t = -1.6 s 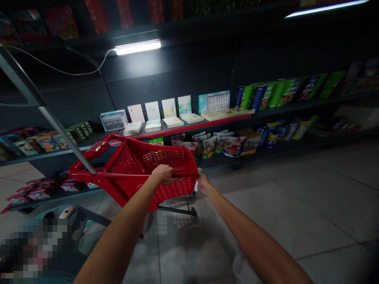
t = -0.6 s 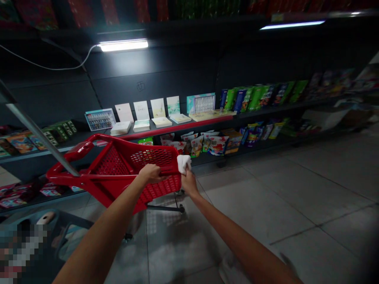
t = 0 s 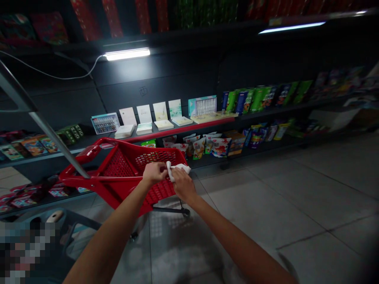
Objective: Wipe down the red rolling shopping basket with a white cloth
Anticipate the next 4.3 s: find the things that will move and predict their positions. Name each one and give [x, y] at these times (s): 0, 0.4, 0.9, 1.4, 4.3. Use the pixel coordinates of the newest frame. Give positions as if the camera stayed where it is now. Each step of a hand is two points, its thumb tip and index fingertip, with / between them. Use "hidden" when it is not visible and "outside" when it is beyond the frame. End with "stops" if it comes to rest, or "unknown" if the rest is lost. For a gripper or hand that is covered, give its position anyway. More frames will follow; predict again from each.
red rolling shopping basket: [130, 175] [137, 179] [142, 179] [144, 178] [160, 185]
white cloth: [178, 170] [183, 169] [157, 175] [170, 181] [188, 160]
left hand: [165, 170]/[165, 170] [147, 167]/[139, 174] [145, 174]/[140, 178] [143, 173]/[135, 179] [140, 174]/[133, 165]
right hand: [176, 180]/[169, 169] [180, 176]/[176, 169] [154, 187]/[148, 175] [177, 189]/[167, 179] [194, 172]/[188, 162]

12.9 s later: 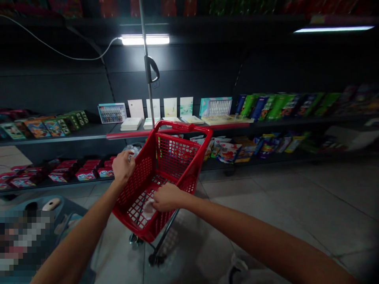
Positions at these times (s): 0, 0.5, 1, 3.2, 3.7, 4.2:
red rolling shopping basket: [161, 180] [160, 178] [158, 178] [161, 166] stops
white cloth: [149, 207] [142, 201] [114, 196] [155, 157] [162, 157] [159, 164]
left hand: [131, 157]/[133, 154] [144, 211]/[144, 222] [117, 201]/[117, 212] [130, 171]/[122, 165] [131, 174]/[125, 169] [132, 177]/[127, 171]
right hand: [153, 205]/[159, 202] [142, 202]/[150, 202] [111, 203]/[124, 200] [157, 166]/[161, 162] [159, 159]/[165, 158] [161, 157]/[167, 155]

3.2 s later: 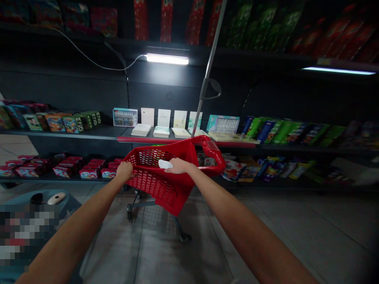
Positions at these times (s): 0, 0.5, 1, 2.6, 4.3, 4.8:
red rolling shopping basket: [168, 174] [169, 175] [170, 176] [170, 178] [182, 184] [188, 183]
white cloth: [165, 164] [171, 165] [167, 172] [176, 156] hidden [166, 174]
left hand: [137, 174]/[131, 167] [138, 177]/[133, 171] [139, 180]/[134, 173] [139, 181]/[134, 176] [146, 190]/[140, 182] [155, 190]/[147, 181]
right hand: [167, 173]/[170, 170] [169, 167]/[174, 166] [171, 165]/[176, 163] [185, 148]/[184, 149] unknown

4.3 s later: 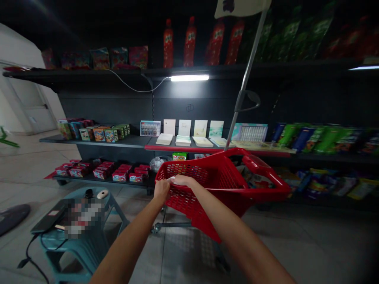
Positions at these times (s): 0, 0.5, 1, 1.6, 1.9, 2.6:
white cloth: hidden [191, 179] [199, 165] [213, 162] [198, 186] [214, 184]
left hand: [173, 193]/[167, 185] [181, 193]/[174, 185] [179, 190]/[175, 185] [175, 188]/[171, 184] stops

